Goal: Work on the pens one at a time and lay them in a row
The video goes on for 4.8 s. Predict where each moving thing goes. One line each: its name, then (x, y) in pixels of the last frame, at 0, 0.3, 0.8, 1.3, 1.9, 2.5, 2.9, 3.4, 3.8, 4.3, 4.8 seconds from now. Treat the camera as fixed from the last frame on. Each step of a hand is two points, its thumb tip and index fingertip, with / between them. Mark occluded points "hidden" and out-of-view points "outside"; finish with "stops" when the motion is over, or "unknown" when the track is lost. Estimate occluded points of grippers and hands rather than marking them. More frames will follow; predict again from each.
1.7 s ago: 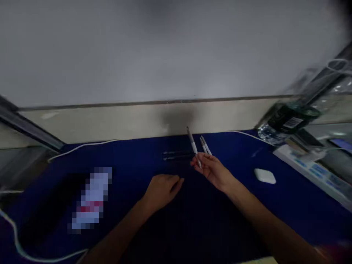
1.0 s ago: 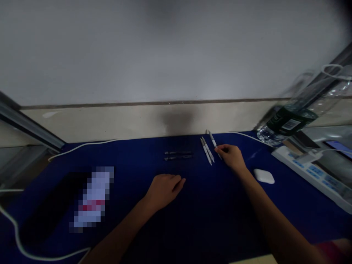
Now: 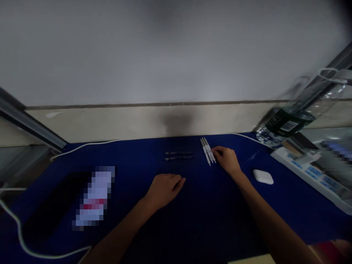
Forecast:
black pen: (180, 158) (180, 158) (180, 158) (179, 159) (182, 168) (184, 175) (182, 173) stops
left hand: (183, 178)/(176, 188) (177, 170)/(175, 176) (168, 164)/(174, 159) (168, 165)/(173, 160) (173, 169)/(174, 166) (181, 174)/(181, 174) (181, 172)/(179, 174) (177, 168)/(178, 168) stops
right hand: (214, 150)/(209, 152) (213, 151)/(210, 152) (206, 150)/(204, 148) (189, 168)/(181, 162) (188, 169)/(185, 171) (185, 175)/(185, 183) (184, 175)/(179, 179) (184, 172)/(183, 167) (183, 172)/(185, 165) (185, 168)/(187, 173) (186, 170)/(187, 170)

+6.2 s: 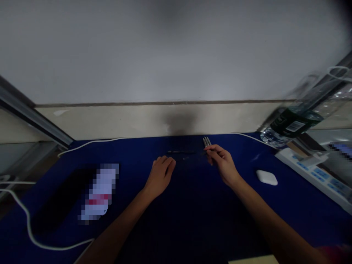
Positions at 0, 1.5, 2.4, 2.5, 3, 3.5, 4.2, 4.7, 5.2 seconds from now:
right hand: (205, 149)/(204, 150) (195, 156)/(199, 169) (194, 158)/(198, 172) (193, 160)/(196, 169) (193, 161)/(194, 167) (192, 163)/(193, 167) (192, 161)/(193, 165) (192, 163)/(193, 167) (190, 164)/(192, 174)

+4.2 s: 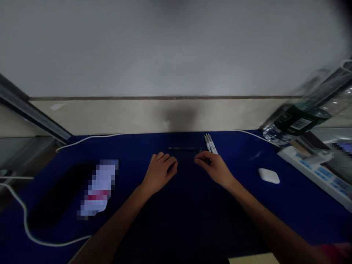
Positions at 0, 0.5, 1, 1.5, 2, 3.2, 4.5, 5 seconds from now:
black pen: (182, 161) (182, 162) (183, 162) (186, 169) (186, 166) (182, 161) (184, 164) (185, 165)
left hand: (175, 163)/(176, 165) (175, 163)/(176, 165) (177, 163)/(177, 165) (183, 167)/(180, 169) (182, 164)/(179, 168) (178, 160)/(176, 164) (181, 165)/(181, 163) (181, 166)/(183, 164)
right hand: (193, 158)/(194, 162) (193, 159)/(194, 163) (191, 161)/(193, 171) (187, 167)/(192, 179) (197, 155)/(195, 157) (201, 154)/(198, 154) (190, 166)/(185, 164) (188, 167)/(185, 164)

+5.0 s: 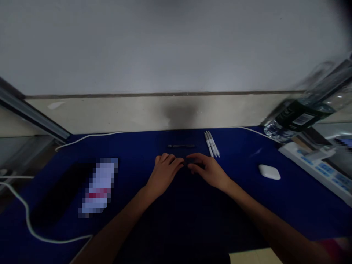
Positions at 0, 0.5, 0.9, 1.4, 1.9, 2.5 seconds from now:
right hand: (188, 164)/(185, 161) (188, 164)/(188, 166) (188, 164)/(187, 164) (186, 166)/(186, 167) (187, 166)/(187, 171) (186, 168)/(185, 175)

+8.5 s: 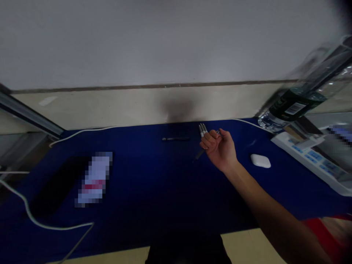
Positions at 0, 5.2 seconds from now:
black pen: (206, 147) (220, 140)
right hand: (216, 125)/(220, 139) (234, 120)/(236, 133)

